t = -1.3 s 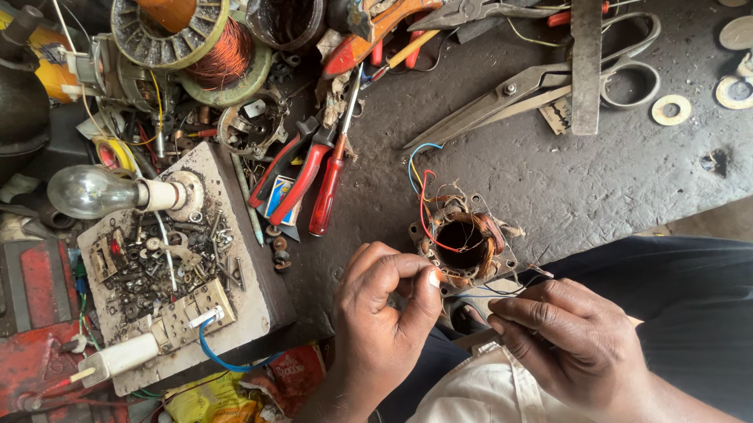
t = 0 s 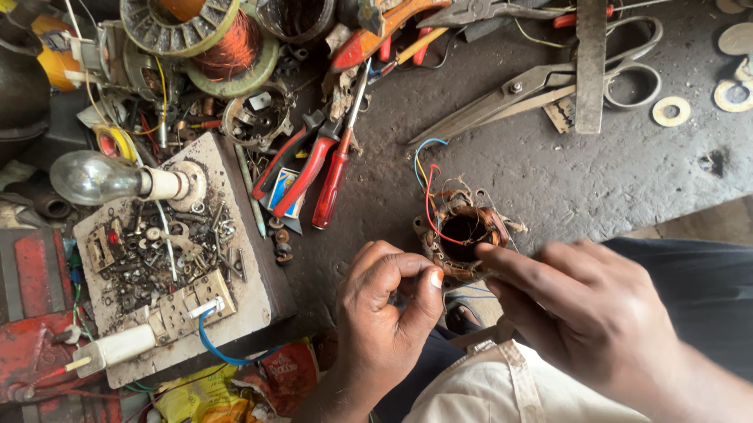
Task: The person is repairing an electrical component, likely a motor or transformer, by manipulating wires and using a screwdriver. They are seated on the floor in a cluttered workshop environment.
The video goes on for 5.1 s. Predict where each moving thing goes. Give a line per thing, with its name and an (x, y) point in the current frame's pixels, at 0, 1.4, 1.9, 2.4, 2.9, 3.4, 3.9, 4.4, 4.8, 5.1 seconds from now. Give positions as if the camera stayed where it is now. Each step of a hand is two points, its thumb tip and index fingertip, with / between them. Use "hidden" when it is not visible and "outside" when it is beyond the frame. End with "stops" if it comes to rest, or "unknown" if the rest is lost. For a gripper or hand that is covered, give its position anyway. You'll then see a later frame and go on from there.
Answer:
motor stator with copper windings and coloured leads: (462, 235) (463, 251) (465, 248) (465, 246) (463, 240) (462, 240) (463, 241) (468, 244) (465, 240) (464, 239)
left hand: (438, 271)/(431, 273) (432, 266)/(426, 268) (438, 275)/(430, 274) (457, 298)/(448, 293) (453, 325)/(466, 309) (462, 310)/(469, 297) (439, 265)/(436, 255) (455, 263)/(450, 250) (441, 301)/(438, 285) (442, 298)/(444, 283)
right hand: (497, 292)/(490, 248) (495, 319)/(478, 288) (493, 308)/(501, 297) (478, 317)/(487, 309) (477, 310)/(477, 305) (485, 319)/(475, 299) (471, 323)/(469, 315) (485, 310)/(475, 289) (480, 314)/(467, 291) (472, 320)/(455, 288)

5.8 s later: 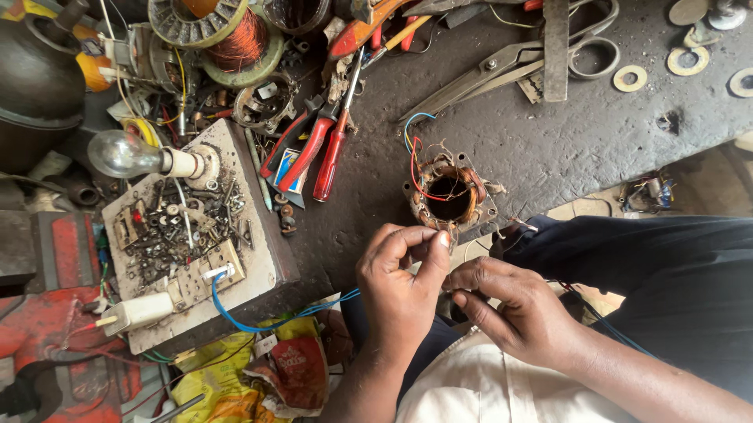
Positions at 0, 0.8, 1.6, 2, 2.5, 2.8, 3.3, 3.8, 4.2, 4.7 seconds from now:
motor stator with copper windings and coloured leads: (448, 196) (444, 195) (444, 193) (446, 193) (441, 194) (437, 196) (437, 191) (428, 195) stops
double-edged razor blade: (532, 88) (532, 88) (532, 88) (532, 88) (527, 83) (535, 123) (561, 169) hidden hidden hidden
left hand: (443, 237)/(435, 236) (424, 235)/(414, 236) (436, 229)/(428, 234) (425, 237)/(417, 247) (421, 251)/(415, 252) (414, 248)/(407, 246) (415, 254)/(413, 239) (411, 257)/(411, 257) (412, 254)/(409, 246) (410, 253)/(407, 245)
right hand: (459, 299)/(450, 288) (477, 290)/(469, 272) (476, 304)/(468, 283) (582, 177)/(573, 131) (549, 118)/(531, 70) (571, 169)/(536, 121) (602, 202)/(572, 178) (527, 242)/(528, 236) (437, 236)/(426, 224) (432, 238)/(419, 224)

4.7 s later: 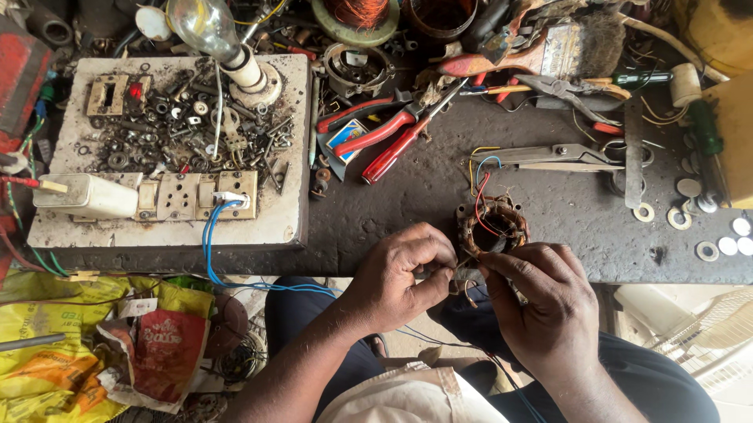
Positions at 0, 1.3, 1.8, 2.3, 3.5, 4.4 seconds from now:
double-edged razor blade: hidden (527, 273) (497, 276) hidden hidden hidden
right hand: (485, 272)/(487, 255) (558, 282)/(572, 238) (524, 287)/(535, 265) (494, 267)/(498, 253) (481, 273)/(483, 259) (486, 280)/(485, 261)

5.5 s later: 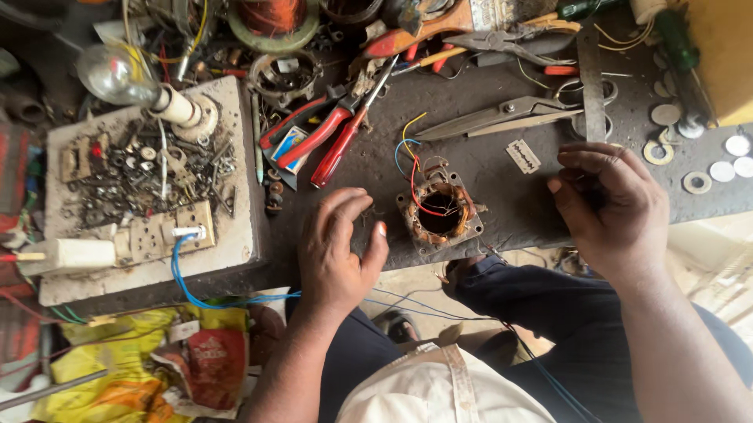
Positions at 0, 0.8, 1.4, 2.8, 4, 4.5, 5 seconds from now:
small red-handled screwdriver: (580, 72) (580, 72) (580, 72) (580, 72) (580, 72) (530, 78) (545, 52)
left hand: (378, 226)/(364, 197) (399, 231)/(386, 205) (412, 243)/(386, 196) (420, 247)/(397, 201) (366, 224)/(348, 177) (362, 224)/(347, 189) (358, 220)/(345, 182)
right hand: (557, 184)/(565, 164) (572, 167)/(589, 156) (469, 242)/(471, 221) (450, 253)/(458, 243) (579, 178)/(592, 162) (545, 94)/(545, 76) (543, 48)/(538, 34)

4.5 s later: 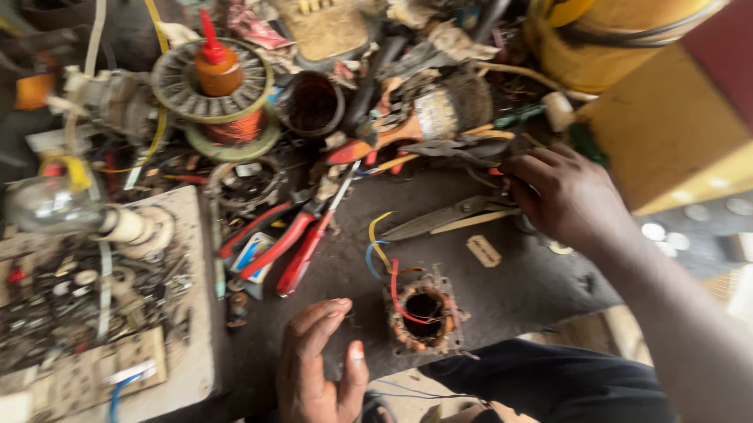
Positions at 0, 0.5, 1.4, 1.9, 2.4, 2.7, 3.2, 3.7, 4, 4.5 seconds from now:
small red-handled screwdriver: (500, 172) (514, 150) (502, 346) (498, 344) (500, 345) (490, 345) (494, 346) (491, 348) (480, 352) (497, 359)
left hand: (354, 340)/(337, 310) (349, 337)/(335, 304) (400, 354)/(391, 320) (400, 357)/(391, 322) (400, 357)/(392, 321) (399, 356)/(391, 322) (399, 357)/(389, 321) (403, 362)/(389, 322) (407, 367)/(385, 313) (409, 362)/(386, 291)
right hand: (516, 185)/(513, 169) (511, 151)/(504, 136) (493, 362)/(527, 356) (487, 363)/(521, 358) (487, 357)/(519, 356) (478, 360)/(510, 355) (478, 362)/(510, 359) (480, 370)/(502, 365) (472, 371)/(478, 370) (489, 377)/(492, 361)

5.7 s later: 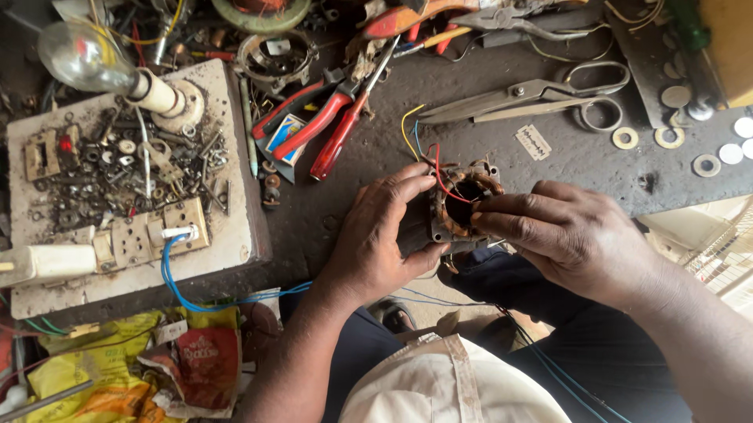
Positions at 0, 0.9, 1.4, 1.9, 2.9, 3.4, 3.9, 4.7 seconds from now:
motor stator with copper windings and coloured leads: (466, 204) (467, 206) (469, 206) (472, 200) (479, 205) (484, 208) (476, 208) (478, 208)
small red-handled screwdriver: (501, 243) (499, 235) (534, 247) (515, 264) (512, 281) (542, 252) (512, 275) (496, 254)
left hand: (442, 246)/(430, 179) (443, 250)/(428, 190) (443, 247)/(427, 182) (444, 246)/(426, 178) (457, 246)/(438, 184) (460, 249)/(439, 187) (480, 260)/(439, 191) (484, 257)/(443, 193)
right hand: (505, 242)/(480, 220) (497, 238)/(481, 201) (528, 253)/(538, 238) (489, 247)/(504, 230) (482, 253)/(494, 245) (507, 281)/(536, 240) (502, 282)/(501, 266) (493, 268)/(494, 270)

